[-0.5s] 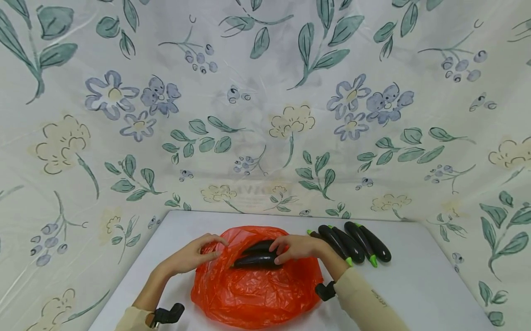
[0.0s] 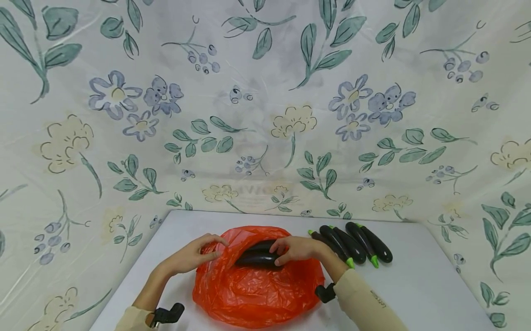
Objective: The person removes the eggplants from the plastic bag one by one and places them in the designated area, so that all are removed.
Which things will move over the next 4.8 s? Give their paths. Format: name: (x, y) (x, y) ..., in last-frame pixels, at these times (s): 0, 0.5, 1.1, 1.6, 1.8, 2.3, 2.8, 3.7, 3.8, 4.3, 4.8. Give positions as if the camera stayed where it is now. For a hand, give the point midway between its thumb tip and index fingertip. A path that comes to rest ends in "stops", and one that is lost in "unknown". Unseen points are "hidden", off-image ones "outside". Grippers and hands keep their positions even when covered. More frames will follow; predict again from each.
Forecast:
dark purple eggplant: (259, 260) (259, 263) (258, 264) (258, 264) (260, 262) (266, 261) (279, 254) (302, 242) (306, 240) (323, 235) (338, 233)
right hand: (260, 257) (259, 261) (259, 261) (259, 261) (261, 260) (269, 257) (281, 252) (305, 244) (308, 242) (323, 237) (338, 235)

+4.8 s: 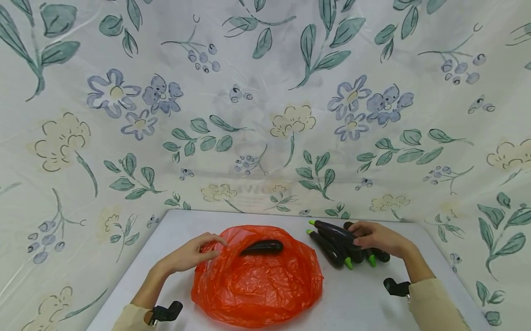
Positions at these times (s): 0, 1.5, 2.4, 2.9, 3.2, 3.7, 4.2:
dark purple eggplant: (337, 233) (373, 229) (383, 238) stops
right hand: (336, 235) (371, 233) (381, 240) (380, 245) (380, 245) (383, 243) (385, 236)

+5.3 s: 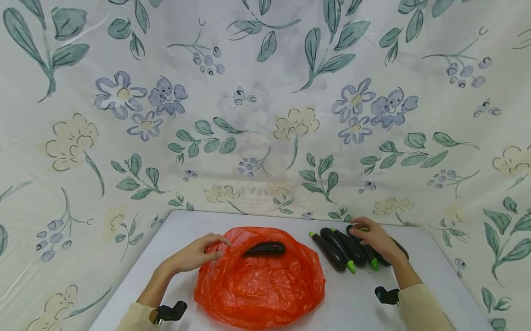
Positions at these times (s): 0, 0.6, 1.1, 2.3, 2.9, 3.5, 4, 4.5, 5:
dark purple eggplant: (265, 248) (265, 248) (265, 248) (263, 251) (263, 258) (263, 259) (264, 259) (267, 262) (279, 259)
right hand: (335, 224) (293, 228) (268, 240) (260, 247) (262, 256) (262, 256) (263, 256) (268, 258) (281, 255)

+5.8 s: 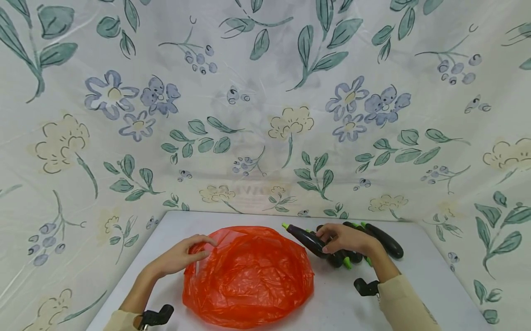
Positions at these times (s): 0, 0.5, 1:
dark purple eggplant: (308, 240) (314, 250) (314, 255)
right hand: (305, 242) (309, 251) (312, 256)

